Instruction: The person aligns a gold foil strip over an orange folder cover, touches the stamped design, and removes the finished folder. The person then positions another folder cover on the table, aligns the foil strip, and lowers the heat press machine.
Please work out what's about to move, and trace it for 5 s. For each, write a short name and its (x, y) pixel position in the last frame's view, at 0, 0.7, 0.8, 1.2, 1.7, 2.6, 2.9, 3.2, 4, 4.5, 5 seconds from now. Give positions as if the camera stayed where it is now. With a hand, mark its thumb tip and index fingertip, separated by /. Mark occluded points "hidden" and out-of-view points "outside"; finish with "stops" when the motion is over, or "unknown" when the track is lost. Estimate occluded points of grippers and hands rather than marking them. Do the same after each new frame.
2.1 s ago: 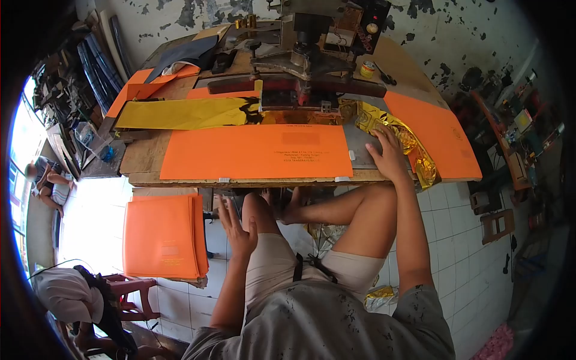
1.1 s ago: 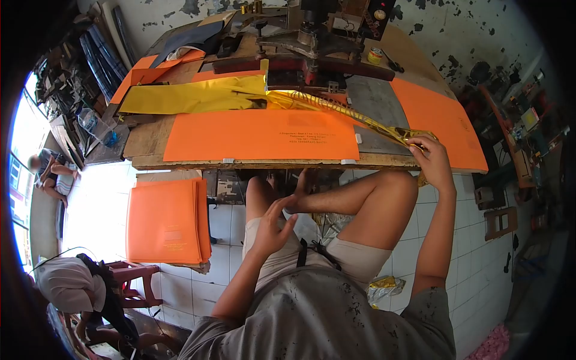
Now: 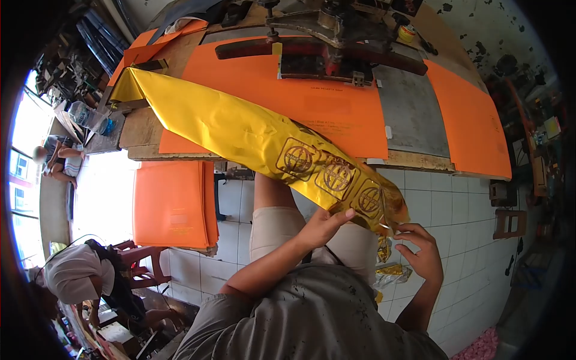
gold foil strip: (275, 148) (268, 152) (269, 153) (271, 163) (257, 210) (263, 192) (262, 190) (262, 188) (271, 185) stops
left hand: (350, 213)/(355, 192) (353, 221)/(358, 204) (353, 221)/(357, 204) (343, 251)/(355, 223) unknown
right hand: (398, 248)/(398, 236) (396, 213)/(396, 209) (395, 213)/(396, 209) (410, 230)/(412, 230) (394, 261)/(412, 259) (392, 240)/(397, 239) (386, 238)/(392, 237) (399, 242)/(385, 232) (383, 246)/(388, 239) (418, 222)/(415, 217) (392, 219)/(358, 201)

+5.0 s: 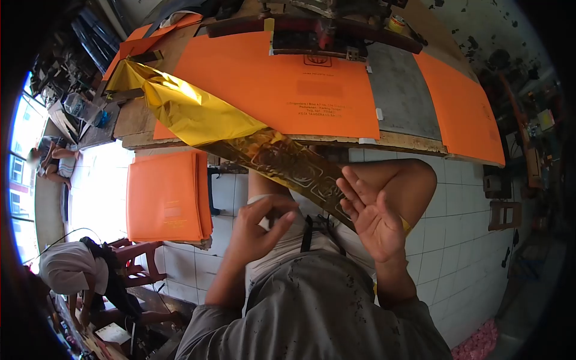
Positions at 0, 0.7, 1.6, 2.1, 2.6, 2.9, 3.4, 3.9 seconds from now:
gold foil strip: (265, 155) (265, 155) (265, 155) (265, 155) (263, 159) (261, 160) (282, 133) (298, 79)
left hand: (294, 217)/(291, 206) (332, 202)/(336, 191) (308, 213)/(309, 209) (213, 187)/(214, 198) (236, 175)/(242, 161) (244, 177)/(250, 168) (178, 133)/(180, 129) (203, 71)/(201, 63)
right hand: (387, 191)/(352, 174) (379, 205)/(340, 183) (345, 232)/(320, 215) (379, 195)/(377, 192) (366, 209)/(370, 209) (378, 219)/(382, 220) (438, 193)/(442, 201) (457, 114)/(462, 119)

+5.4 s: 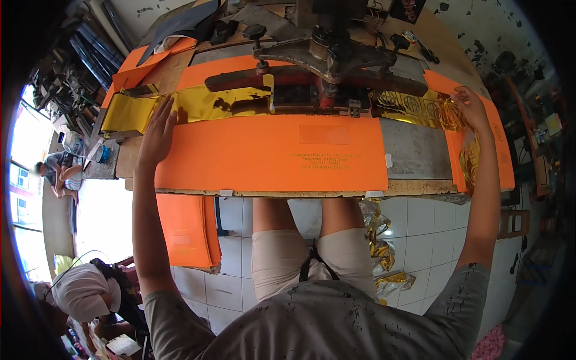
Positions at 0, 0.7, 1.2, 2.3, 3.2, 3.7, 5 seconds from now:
gold foil strip: (288, 110) (260, 99) (288, 110) (251, 318) (221, 272) (311, 218) (311, 218)
orange folder cover: (270, 144) (270, 144) (270, 144) (270, 144) (270, 144) (256, 150) (263, 183)
left hand: (171, 112)/(169, 98) (291, 247)/(292, 239) (300, 255)/(302, 244) (208, 322)/(214, 274) (167, 255)/(169, 254) (177, 203)/(160, 188) (149, 218)/(143, 208)
right hand: (453, 94)/(457, 93) (399, 141)/(399, 129) (400, 158)/(400, 141) (373, 265)/(375, 249) (399, 216)/(420, 198) (383, 171)/(399, 153) (372, 224)/(376, 210)

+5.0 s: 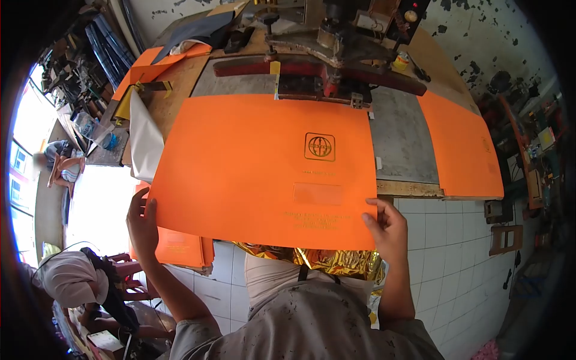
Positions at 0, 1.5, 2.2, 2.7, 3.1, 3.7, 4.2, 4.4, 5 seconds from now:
orange folder cover: (268, 169) (275, 158) stops
left hand: (154, 200)/(148, 191) (304, 204)/(306, 174) (304, 202)/(304, 174) (302, 201)/(296, 176) (302, 202)/(296, 176) unknown
right hand: (364, 217)/(367, 205) (303, 205)/(302, 160) (308, 179)/(323, 135) (310, 210)/(310, 167) (316, 197)/(324, 168) (321, 186)/(332, 163) (310, 190)/(320, 165) (306, 193)/(316, 171) (323, 183)/(334, 158)

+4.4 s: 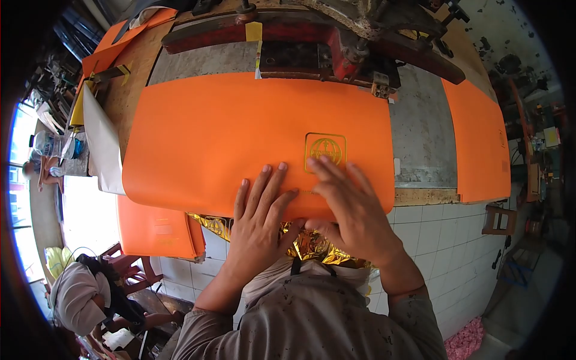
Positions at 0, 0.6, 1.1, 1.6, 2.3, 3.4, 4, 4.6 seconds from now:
orange folder cover: (261, 146) (262, 145) (264, 147) (265, 154) (272, 184) (497, 159) (481, 140) (480, 142)
left hand: (298, 220)/(291, 190) (298, 220)/(291, 192) (296, 220)/(291, 191) (293, 224)/(296, 202) (148, 219)/(142, 206) (477, 210)/(467, 167) (180, 242)/(184, 244) (187, 226)/(180, 224)
right hand: (305, 224)/(318, 187) (328, 205)/(343, 168) (317, 271)/(309, 237) (388, 223)/(384, 214) (394, 241)/(392, 206) (528, 175)/(536, 170) (480, 183)/(490, 174) (420, 210)/(443, 196)

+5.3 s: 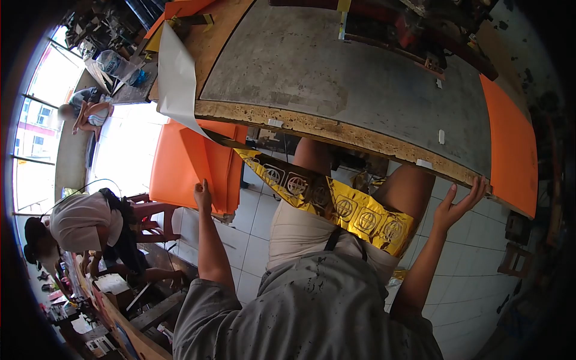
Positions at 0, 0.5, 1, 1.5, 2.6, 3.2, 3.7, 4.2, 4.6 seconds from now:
orange folder cover: (191, 166) (174, 178) (225, 201) (325, 163) (359, 80) (363, 72) (363, 74) (363, 77) (367, 77)
left hand: (205, 179)/(206, 185) (190, 194)/(186, 197) (249, 239)/(250, 230) (187, 185)/(182, 170) (286, 139)/(281, 112) (278, 125)/(270, 101) (276, 126)/(271, 102) (278, 130)/(273, 109) (350, 162)/(343, 138)
right hand: (457, 184)/(478, 176) (357, 206)/(363, 202) (242, 226)/(237, 216) (470, 175)/(467, 150) (425, 178)/(434, 155) (417, 176)/(428, 146) (420, 179)/(431, 149) (429, 183)/(440, 155) (474, 191)/(440, 154)

